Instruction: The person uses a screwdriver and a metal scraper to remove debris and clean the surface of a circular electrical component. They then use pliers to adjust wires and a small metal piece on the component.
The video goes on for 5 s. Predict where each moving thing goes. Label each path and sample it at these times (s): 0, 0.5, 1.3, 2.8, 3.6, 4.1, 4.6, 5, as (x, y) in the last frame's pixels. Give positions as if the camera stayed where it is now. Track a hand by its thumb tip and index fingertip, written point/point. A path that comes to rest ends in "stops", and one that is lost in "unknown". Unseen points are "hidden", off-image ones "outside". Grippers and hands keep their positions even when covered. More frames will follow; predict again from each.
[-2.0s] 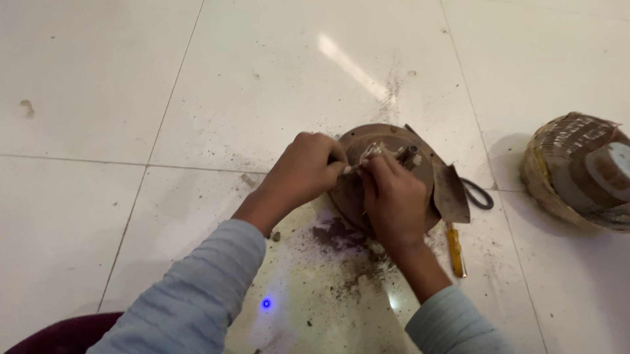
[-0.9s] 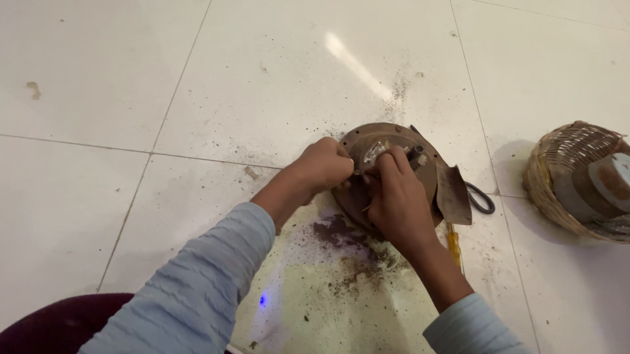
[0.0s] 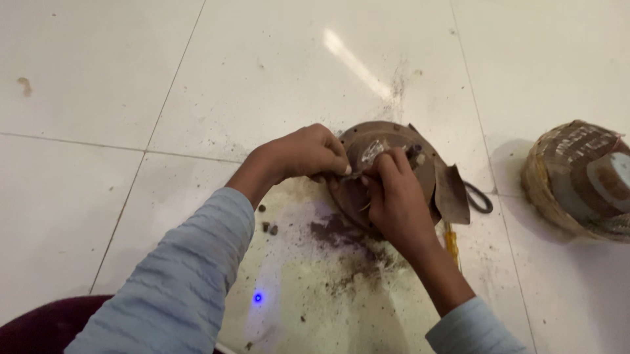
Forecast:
red and yellow wires with black taped end: (358, 174) (358, 176) (382, 172) (382, 173) (387, 171) (381, 169) stops
left hand: (345, 169)/(345, 173) (339, 171)/(338, 178) (359, 181)/(354, 182) (357, 184)/(355, 180) (354, 197)/(349, 185) (360, 180)/(354, 180) (358, 171)/(362, 180) (358, 173)/(355, 176)
right hand: (366, 176)/(376, 174) (368, 180)/(376, 174) (359, 185)/(363, 199) (357, 196)/(359, 196) (353, 193)/(365, 200) (360, 191)/(362, 196) (363, 187)/(358, 191) (358, 186)/(353, 188)

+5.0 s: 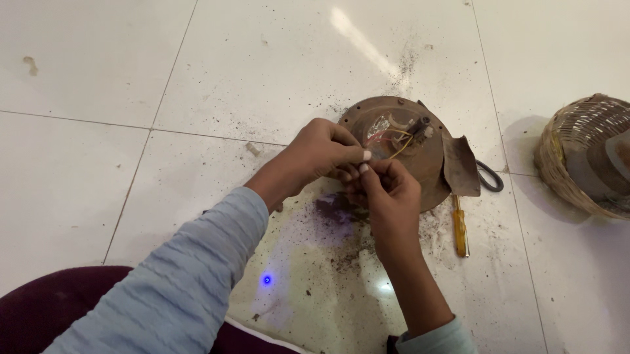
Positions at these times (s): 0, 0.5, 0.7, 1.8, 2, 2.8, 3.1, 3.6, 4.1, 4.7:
left hand: (365, 153)/(362, 156) (363, 154)/(355, 162) (367, 154)/(360, 156) (378, 144)/(370, 164) (378, 145)/(369, 159) (377, 158)/(374, 172) (376, 153)/(377, 164) (375, 148)/(389, 152) (373, 162)/(369, 175) (362, 163)/(360, 165)
right hand: (365, 166)/(359, 168) (363, 168)/(361, 171) (368, 167)/(363, 170) (377, 145)/(373, 162) (380, 146)/(375, 163) (389, 147)/(386, 161) (395, 142)/(388, 151) (401, 149)/(391, 150) (381, 154)/(376, 159) (378, 164)/(375, 173)

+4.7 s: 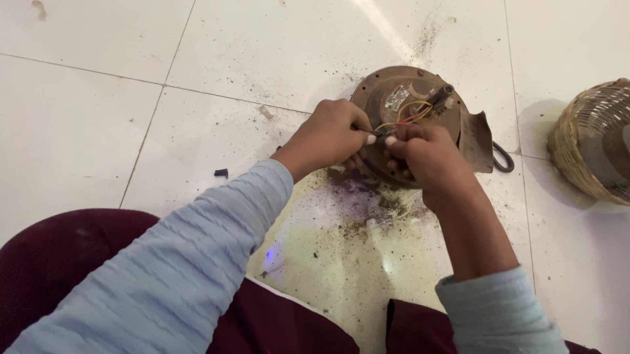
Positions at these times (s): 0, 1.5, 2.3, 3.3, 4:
left hand: (372, 137)/(370, 140) (388, 140)/(388, 142) (392, 135)/(393, 138) (384, 139)/(381, 139) (390, 158)/(379, 149)
right hand: (388, 139)/(384, 149) (397, 123)/(394, 132) (412, 130)/(398, 120) (392, 141)/(388, 143) (395, 159)/(399, 165)

